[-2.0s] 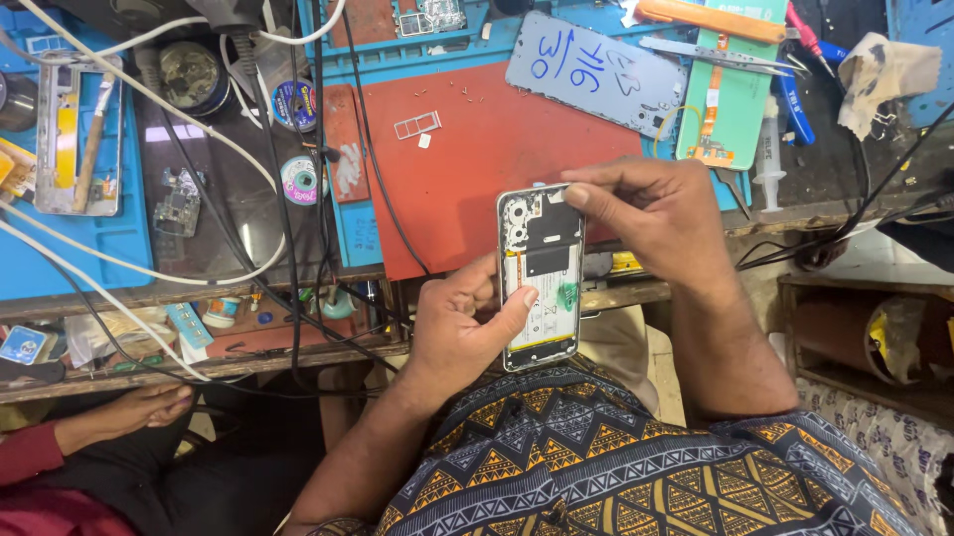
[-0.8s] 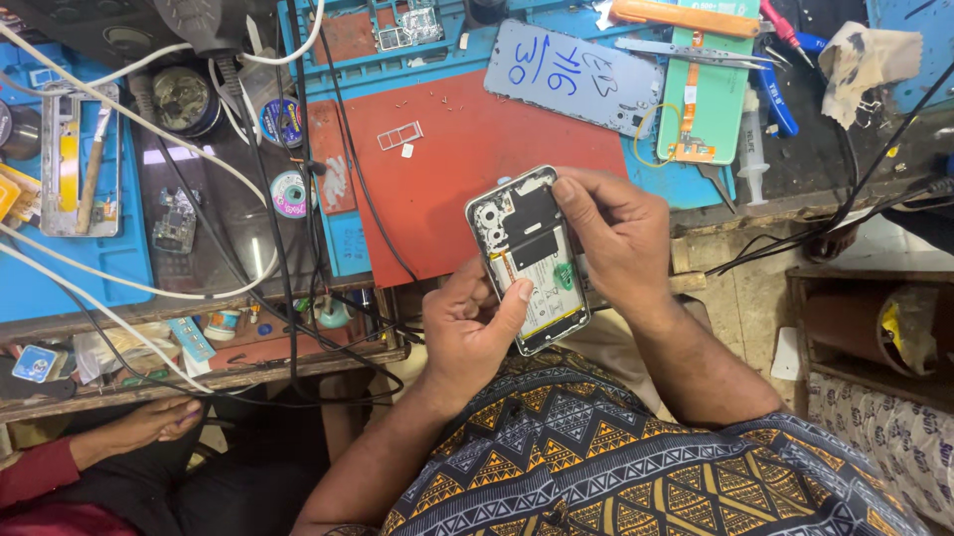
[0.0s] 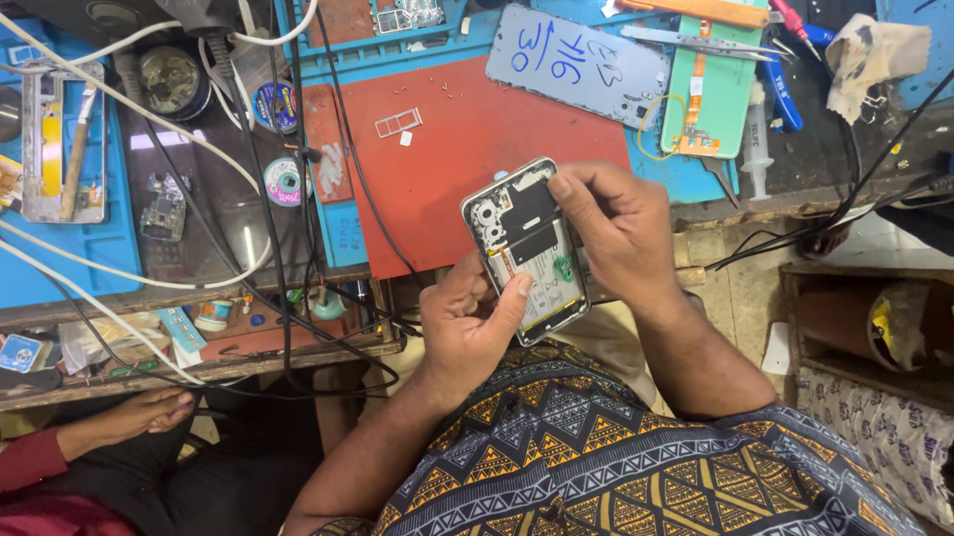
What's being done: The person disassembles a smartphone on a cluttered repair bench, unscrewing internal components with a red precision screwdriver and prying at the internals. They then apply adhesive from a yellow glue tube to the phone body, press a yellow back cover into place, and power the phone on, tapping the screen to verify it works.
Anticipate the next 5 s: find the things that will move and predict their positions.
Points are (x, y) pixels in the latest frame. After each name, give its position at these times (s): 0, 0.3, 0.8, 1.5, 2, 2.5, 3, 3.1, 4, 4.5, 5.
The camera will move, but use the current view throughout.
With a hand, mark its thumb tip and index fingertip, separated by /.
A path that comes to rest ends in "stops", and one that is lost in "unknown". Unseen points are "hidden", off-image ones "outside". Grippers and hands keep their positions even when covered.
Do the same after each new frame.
opened smartphone with exposed battery: (525, 252) (539, 253) (569, 230) (555, 223) (551, 220) (538, 208) (520, 213) (516, 216) (490, 173) (482, 173) (442, 151)
left hand: (522, 281)/(520, 239) (537, 283)/(538, 249) (572, 263)/(570, 230) (551, 249)/(550, 217) (546, 244)/(548, 215) (535, 236)/(532, 200) (519, 242)/(515, 211) (517, 247)/(516, 215) (480, 222)/(479, 187) (447, 214)/(465, 171) (411, 198)/(420, 155)
right hand: (561, 181)/(545, 179) (571, 176)/(559, 178) (612, 177)/(594, 162) (640, 114)/(632, 93) (589, 138)/(583, 139) (583, 151)/(566, 139) (567, 160)/(549, 152) (555, 163)/(545, 152) (611, 213)/(617, 160) (573, 225)/(556, 205) (559, 224)/(539, 196)

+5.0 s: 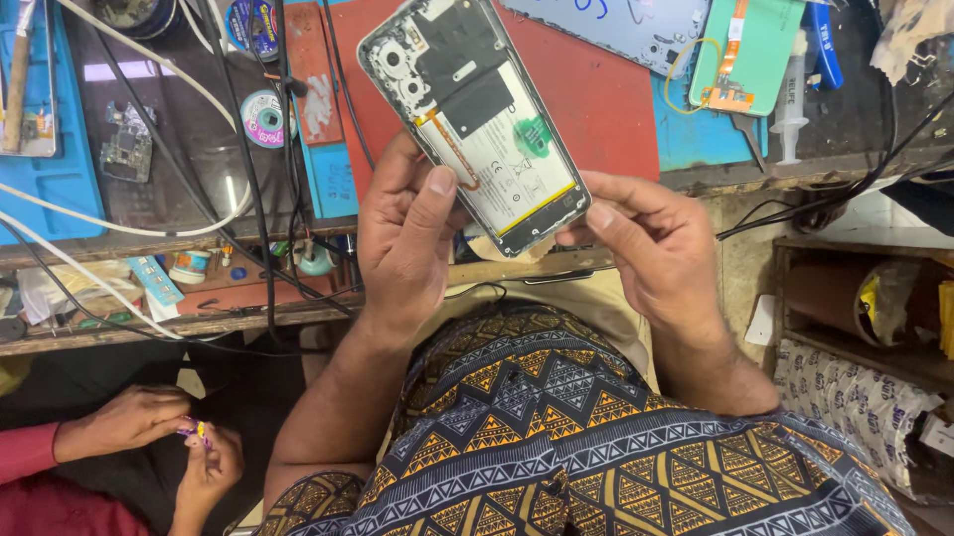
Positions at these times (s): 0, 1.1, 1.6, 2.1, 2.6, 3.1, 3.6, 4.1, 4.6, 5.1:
opened smartphone with exposed battery: (474, 119) (539, 210) (493, 227) (463, 218) (465, 219) (446, 204) (437, 207) (465, 199) (477, 192) (505, 156)
left hand: (439, 175)/(449, 123) (563, 245)/(514, 171) (536, 253)/(464, 163) (522, 243)/(434, 158) (523, 242)/(437, 158) (509, 231)/(409, 146) (504, 228)/(402, 146) (523, 222)/(439, 131) (520, 258)/(448, 133) (352, 240)/(337, 72)
right hand: (601, 209)/(578, 176) (644, 138)/(632, 132) (607, 169)/(597, 148) (617, 167)/(597, 138) (589, 166)/(578, 146) (573, 187)/(567, 142) (570, 200)/(557, 167) (584, 169)/(575, 157) (572, 218)/(559, 203) (597, 173)/(581, 153)

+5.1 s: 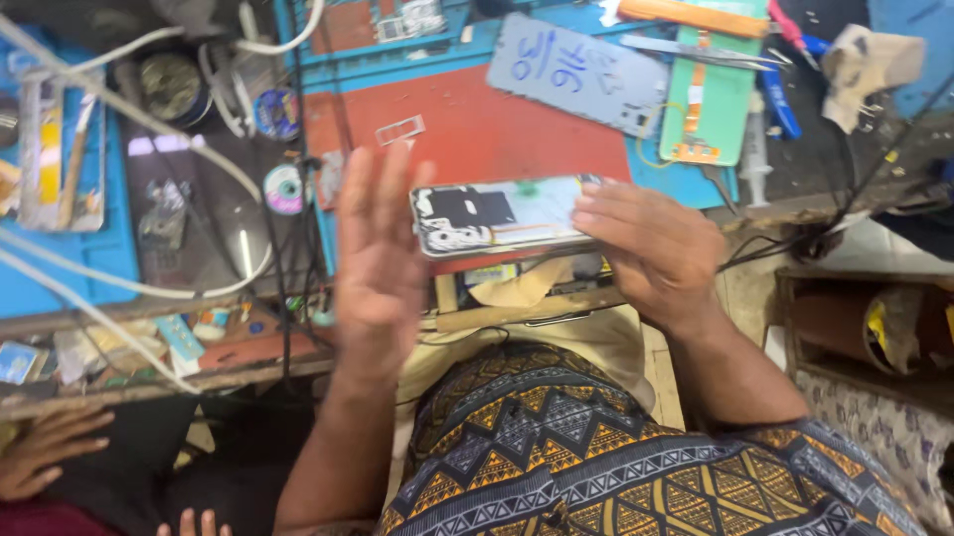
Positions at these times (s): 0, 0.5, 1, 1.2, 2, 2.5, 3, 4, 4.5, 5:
opened smartphone with exposed battery: (514, 216) (497, 204) (495, 183) (495, 183) (495, 183) (495, 183) (485, 170) (473, 165) (468, 151) (461, 142)
red precision screwdriver: (790, 30) (790, 30) outside outside (578, 38) (591, 40) (528, 103) (494, 110) hidden hidden
left hand: (388, 304)/(370, 160) (474, 270)/(438, 176) (490, 252)/(431, 139) (485, 242)/(421, 123) (486, 235)/(413, 118) (491, 237)/(406, 112) (429, 172)/(408, 137) (426, 165)/(409, 154) (436, 134)/(430, 122) (434, 144)/(395, 87)
right hand: (599, 226)/(583, 211) (577, 248)/(566, 214) outside outside (545, 52)/outside (549, 52)/outside (494, 118)/(567, 38) (473, 131)/(520, 61) (478, 126)/(490, 81) (481, 95)/(511, 30)

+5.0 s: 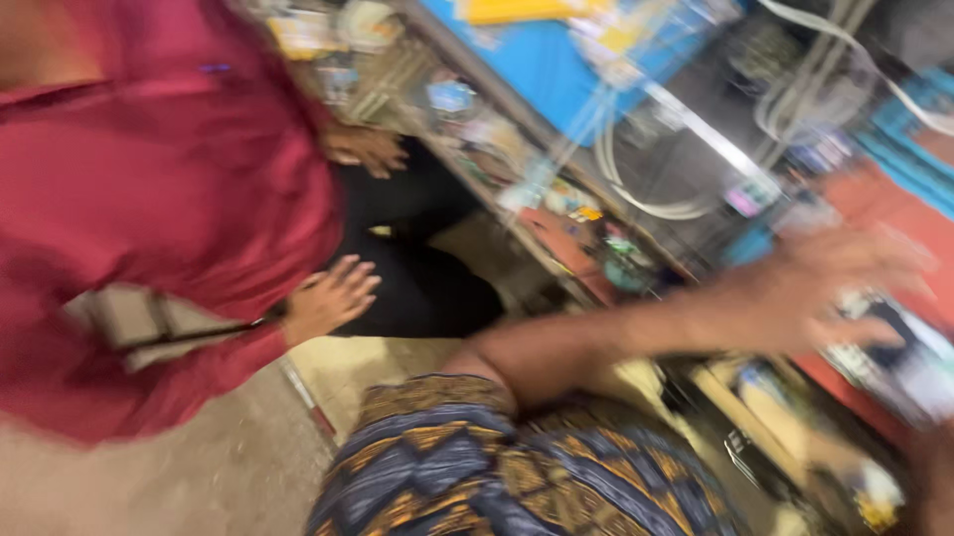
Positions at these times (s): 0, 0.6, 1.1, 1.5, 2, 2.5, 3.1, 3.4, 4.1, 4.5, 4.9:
opened smartphone with exposed battery: (902, 365) (919, 400) (929, 408) (928, 412) (932, 416) (951, 424) (926, 418) (930, 419) stops
left hand: (888, 347)/(924, 286) (836, 418)/outside (841, 425)/(951, 271) (845, 431)/outside (847, 434)/outside (847, 439)/outside (827, 426)/(943, 297) (831, 429)/(948, 297) (827, 429)/(937, 283) (826, 432)/(916, 263) (825, 431)/(913, 258)
right hand: outside outside outside outside outside outside outside outside (944, 391)/outside (911, 386)/outside (904, 384)/outside

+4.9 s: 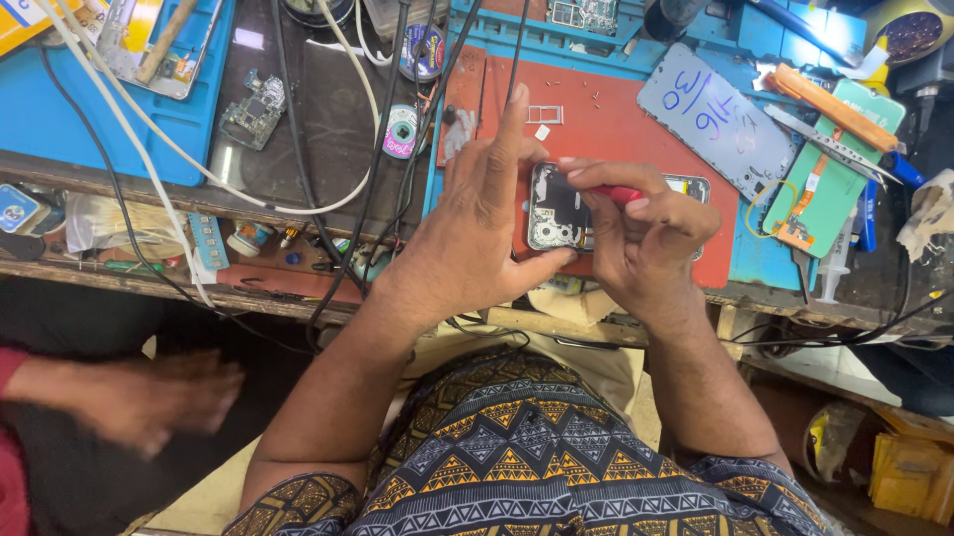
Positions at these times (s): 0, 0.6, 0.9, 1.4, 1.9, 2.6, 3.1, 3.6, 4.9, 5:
red precision screwdriver: (619, 194) (615, 195) (594, 160) (585, 135) (592, 135) (589, 152) (628, 133) (682, 91) (636, 243) (637, 244)
left hand: (566, 264)/(511, 94) (566, 263)/(510, 96) (561, 264)/(506, 98) (549, 267)/(501, 101) (550, 268)/(504, 107) (548, 270)/(505, 112) stops
right hand: (584, 193)/(639, 198) (581, 197)/(634, 197) (568, 177)/(614, 125) (560, 147)/(593, 73) (564, 148)/(591, 72) (559, 167)/(595, 92) (596, 148)/(679, 73) (642, 105)/(727, 47) (600, 239)/(673, 217) (599, 240)/(671, 216)

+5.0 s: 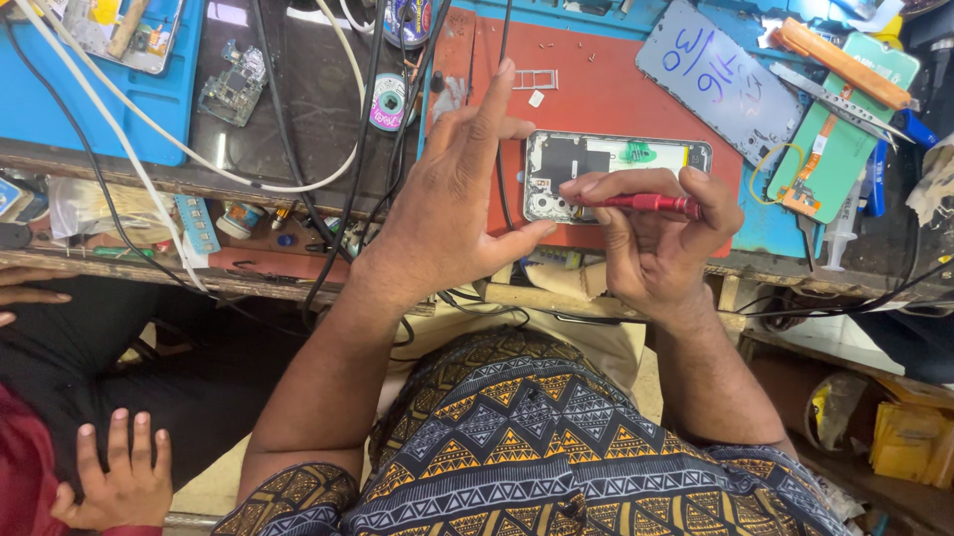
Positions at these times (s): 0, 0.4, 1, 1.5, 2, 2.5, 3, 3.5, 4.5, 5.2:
opened smartphone with exposed battery: (616, 180) (613, 177) (610, 173) (618, 171) (618, 171) (613, 168) (610, 166) stops
red precision screwdriver: (638, 203) (598, 185) (600, 161) (585, 172) (591, 171) (749, 25) (749, 46) (614, 194) (622, 197) (622, 195)
left hand: (549, 232)/(499, 65) (547, 233)/(496, 62) (545, 226)/(499, 54) (540, 220)/(524, 105) (535, 219)/(490, 196) (525, 218)/(493, 190) (524, 213)/(496, 181) (523, 210)/(503, 166) stops
right hand: (599, 203)/(675, 167) (576, 201)/(610, 133) (567, 179)/(612, 85) (554, 189)/(603, 110) (575, 191)/(614, 110) (702, 37)/outside (697, 58)/outside (583, 199)/(642, 166) stops

